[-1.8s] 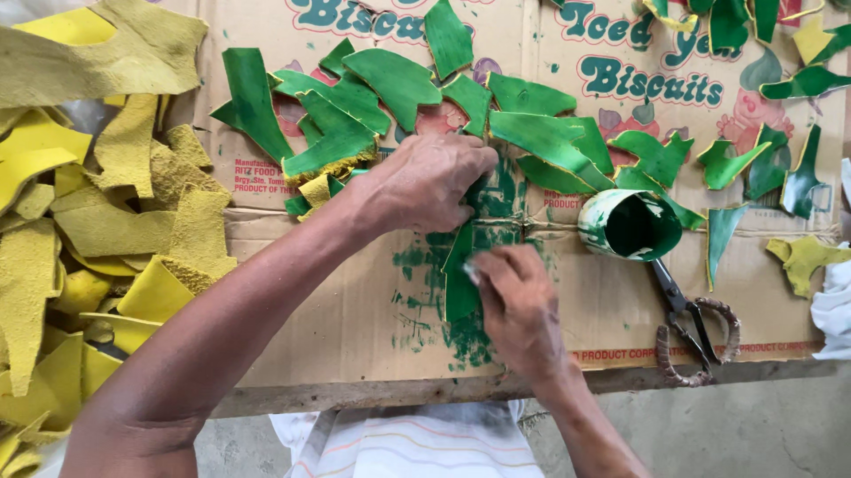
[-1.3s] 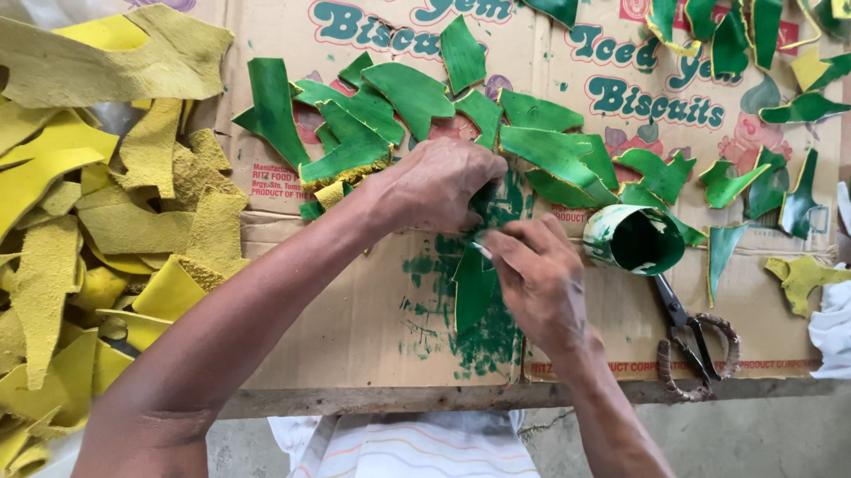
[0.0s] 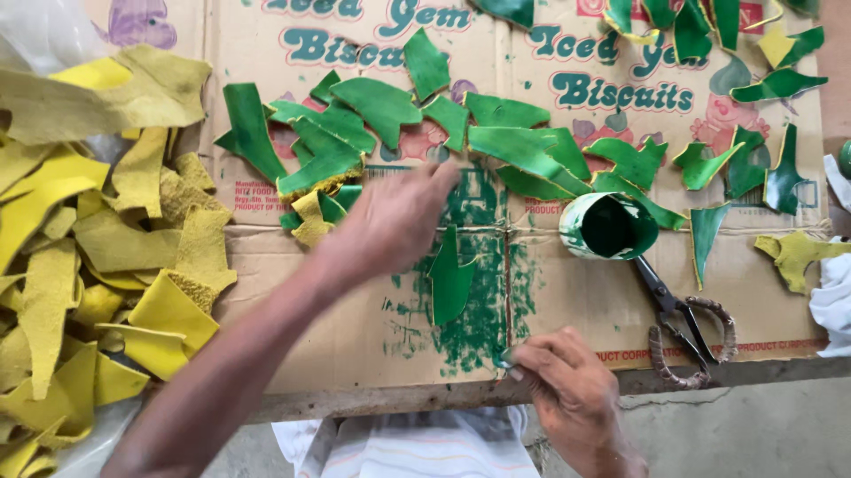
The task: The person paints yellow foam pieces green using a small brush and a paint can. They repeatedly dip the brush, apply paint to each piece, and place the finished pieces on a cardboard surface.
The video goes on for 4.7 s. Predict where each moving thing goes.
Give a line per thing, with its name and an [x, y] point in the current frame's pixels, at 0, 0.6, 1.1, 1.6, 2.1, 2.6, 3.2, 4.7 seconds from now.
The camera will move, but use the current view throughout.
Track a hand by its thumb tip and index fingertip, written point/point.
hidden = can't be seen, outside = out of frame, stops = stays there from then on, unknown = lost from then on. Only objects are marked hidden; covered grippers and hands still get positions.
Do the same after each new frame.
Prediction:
small paint-soaked cloth dauber: [507, 364] [517, 340] [655, 345] [704, 298] [658, 312] [714, 313] [614, 349] [572, 320]
short green foam piece with a notch: [449, 279] [456, 270] [581, 160] [735, 88] [753, 78] [743, 77] stops
long green foam piece with a narrow tail: [521, 150] [521, 150] [521, 150] [521, 150] [521, 150] [521, 150] [515, 162] [455, 254]
left hand: [438, 205]/[448, 183] [454, 310]/[452, 209] [563, 209]/[597, 99] [684, 125]/[744, 53] [724, 110]/[775, 38] [732, 193]/[743, 176] [484, 161]/[503, 118] [470, 319]/[467, 290]
right hand: [514, 370]/[514, 355] [522, 350]/[533, 338] [648, 353]/[681, 341] [699, 314]/[728, 294] [667, 326]/[681, 311] [702, 318]/[743, 310] [610, 359]/[635, 348] [574, 330]/[590, 318]

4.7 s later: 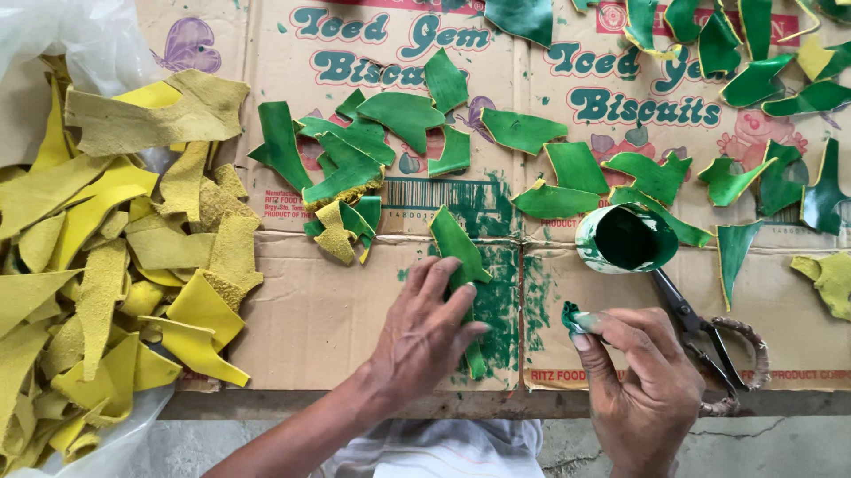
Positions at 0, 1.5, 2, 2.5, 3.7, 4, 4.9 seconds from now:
small paint-soaked cloth dauber: [574, 319] [626, 241] [644, 230] [494, 235] [490, 269] [518, 295] [503, 246]
long green foam piece with a narrow tail: [460, 259] [480, 269] [485, 263] [488, 269] [489, 267] [494, 266] [495, 271]
left hand: [476, 322]/[470, 293] [453, 345]/[475, 298] [461, 338]/[465, 285] [445, 329]/[465, 288] [454, 325]/[461, 303] [455, 325]/[462, 305] [451, 338]/[458, 316]
right hand: [577, 329]/[593, 316] [638, 244]/[624, 228] [655, 250]/[653, 221] [502, 234]/[492, 220] [502, 272]/[492, 261] [521, 299]/[520, 285] [514, 254]/[510, 238]

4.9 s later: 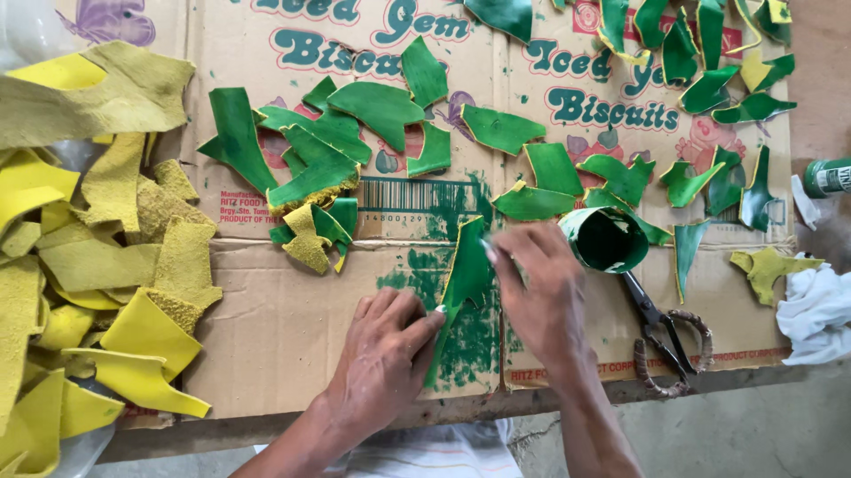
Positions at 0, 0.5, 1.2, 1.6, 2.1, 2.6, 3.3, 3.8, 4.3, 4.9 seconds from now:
small paint-soaked cloth dauber: [488, 248] [491, 230] [448, 310] [450, 302] [488, 217] [522, 320] [453, 275] [451, 321] [453, 369] [463, 383]
long green foam piece with a narrow tail: [467, 270] [467, 270] [463, 269] [462, 269] [464, 277] [459, 267] [455, 256] [460, 276] [462, 270] [461, 252]
left hand: [433, 342]/[441, 320] [431, 350]/[439, 323] [427, 361]/[439, 327] [425, 389]/[435, 341] [422, 407]/[437, 342] [455, 384]/[449, 335] [459, 388]/[454, 333] [417, 242]/[495, 184] [434, 229]/[475, 234] [424, 232]/[470, 211]
right hand: [498, 257]/[497, 242] [495, 238]/[495, 222] [464, 320]/[451, 302] [463, 307]/[455, 293] [492, 220]/[492, 206] [528, 323]/[531, 310] [466, 273]/[451, 267] [467, 327]/[449, 311] [478, 383]/[456, 363] [484, 382]/[466, 373]

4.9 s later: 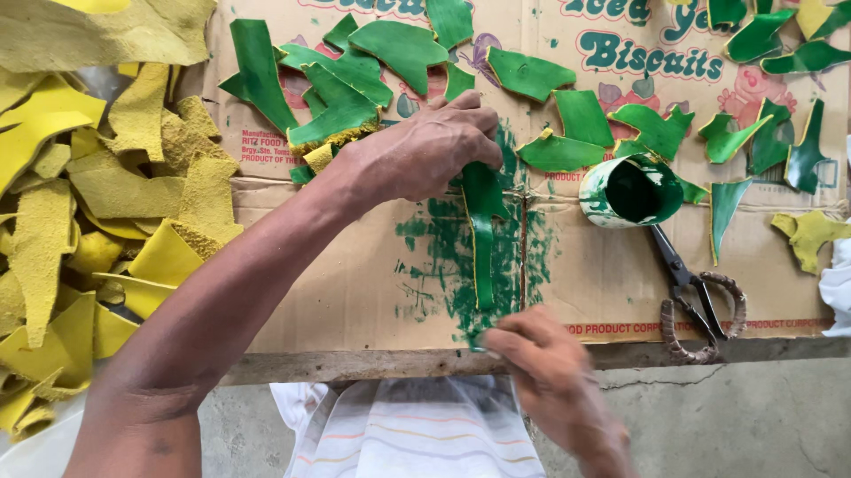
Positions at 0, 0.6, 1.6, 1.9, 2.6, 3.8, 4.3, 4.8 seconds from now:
small paint-soaked cloth dauber: [483, 343] [481, 193] [539, 347] [547, 322] [574, 311] [504, 280] [441, 268] [470, 291]
long green foam piece with a narrow tail: [484, 212] [477, 226] [484, 221] [495, 221] [480, 293] [452, 273] [433, 263] [431, 260]
left hand: [447, 190]/[496, 168] [445, 176]/[514, 116] [415, 212]/[417, 147] [523, 278]/[478, 187] [450, 310]/[450, 203] [409, 252]/[477, 190] [399, 252]/[458, 181] [393, 239]/[455, 178]
right hand: [503, 343]/[486, 332] [493, 196]/[477, 180] [561, 363]/[551, 344] [556, 332]/[554, 314] [583, 321]/[589, 304] [517, 289]/[507, 274] [465, 275]/[442, 266] [506, 311]/[473, 294]

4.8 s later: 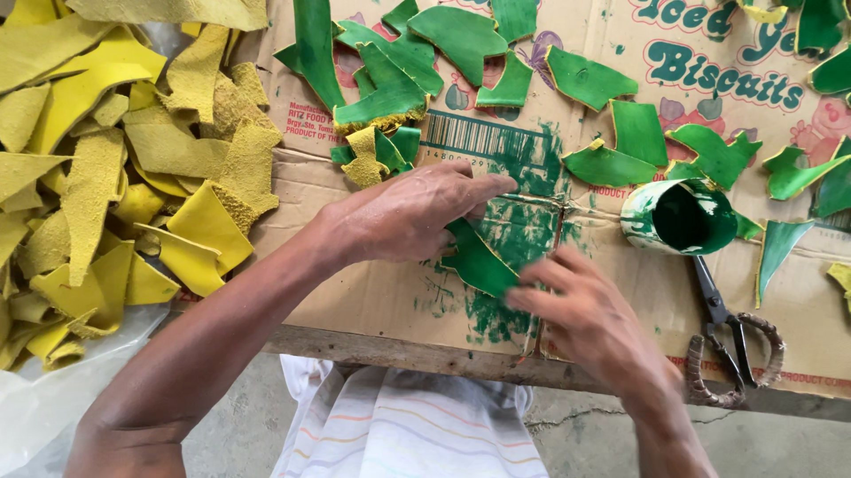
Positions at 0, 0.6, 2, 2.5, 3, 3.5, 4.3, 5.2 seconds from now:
small paint-soaked cloth dauber: [512, 296] [452, 263] [532, 310] [503, 299] [509, 298] [516, 297] [546, 286] [540, 289]
long green foam piece with a narrow tail: [476, 260] [469, 265] [501, 263] [727, 84] [743, 69] [773, 58] [745, 62] [745, 62]
diamond-shaped green foam piece: [515, 16] [515, 16] [515, 16] [515, 16] [515, 16] [515, 16] [515, 16] [492, 37]
large rounded green foam piece: [459, 36] [459, 36] [459, 36] [459, 36] [459, 36] [459, 36] [459, 36] [435, 48]
left hand: [443, 234]/[513, 182] [449, 245]/[510, 179] [462, 247]/[489, 236] [686, 80]/[738, 48] [707, 57]/[750, 21] [715, 37]/outside [437, 76]/[452, 53] [501, 120]/[495, 98]
right hand: [546, 322]/[515, 300] [487, 280]/[456, 266] [544, 327]/[542, 312] [507, 310]/[508, 296] [499, 286]/[497, 290] [515, 301]/[518, 290] [546, 300]/[556, 287] [540, 298]/[548, 286]

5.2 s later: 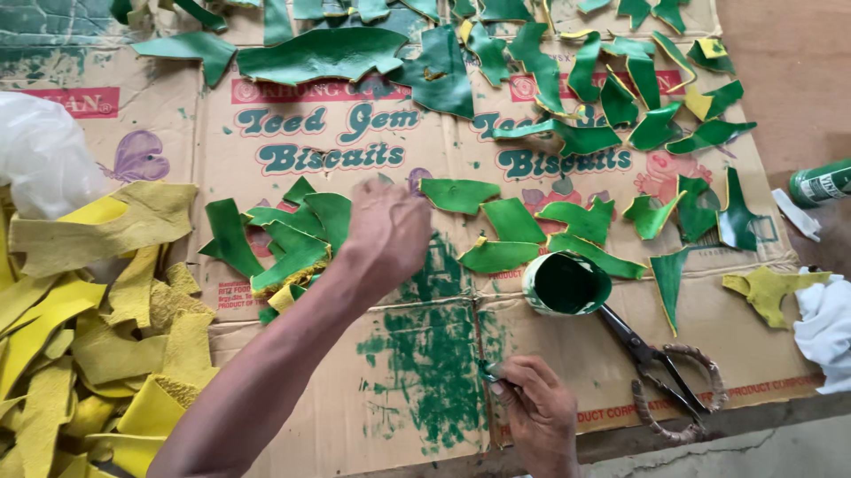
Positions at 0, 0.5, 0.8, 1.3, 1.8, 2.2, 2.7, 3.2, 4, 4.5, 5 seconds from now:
small paint-soaked cloth dauber: [489, 374] [492, 379] [511, 399] [685, 387] [714, 385] [722, 388] [708, 381] [713, 371] [691, 357] [702, 360] [615, 357]
oblong green foam piece: [459, 195] [485, 216] hidden hidden hidden hidden hidden hidden hidden hidden hidden
leaf-shaped green foam piece: [499, 256] [499, 256] [507, 254] [494, 282] [494, 282] [494, 282] [494, 282] [494, 282] [494, 282] [494, 282] [381, 344]
diamond-shaped green foam piece: [376, 189] [392, 220] stops
large rounded green foam piece: [331, 214] [347, 224] stops
forked green foam piece: [580, 219] [580, 219] [580, 219] [580, 219] [580, 219] [580, 219] [580, 219] [580, 219] [611, 232] [519, 202] [375, 245]
slender green foam strip: [597, 255] [597, 255] [597, 255] [597, 255] [597, 255] [597, 255] [597, 255] [597, 255] [613, 256] [512, 210] [367, 261]
curled green foam piece with a yellow edge: [650, 215] [650, 215] [650, 215] [650, 215] [650, 215] [650, 215] [650, 215] [662, 216] [616, 234] [519, 193] [375, 238]
jagged dark green foam piece: [695, 208] [695, 208] [695, 208] [695, 208] [677, 228] [711, 212] [666, 293] [702, 202] [610, 250] [520, 209] [382, 262]
triangular green foam piece: [669, 279] [669, 279] [669, 279] [669, 279] [669, 279] [669, 279] [676, 307] [712, 232] [629, 255] [533, 213] [394, 257]
left hand: [410, 240]/[403, 224] [480, 262]/[495, 214] [493, 264]/[498, 217] [602, 217]/[611, 191] [677, 196]/[678, 181] [719, 200]/[736, 174] [673, 274]/[688, 275] [689, 221]/[687, 197] [581, 257]/[598, 215] [516, 228]/[495, 207] [387, 284]/[360, 249]
right hand: [493, 382]/[494, 369] [496, 388]/[497, 372] [512, 409]/[520, 394] [679, 396]/[702, 382] [710, 395]/[735, 381] [718, 395]/[745, 384] [702, 390]/[729, 377] [705, 382]/[734, 369] [685, 365]/[705, 349] [697, 370]/[715, 359] [611, 366]/[629, 346]

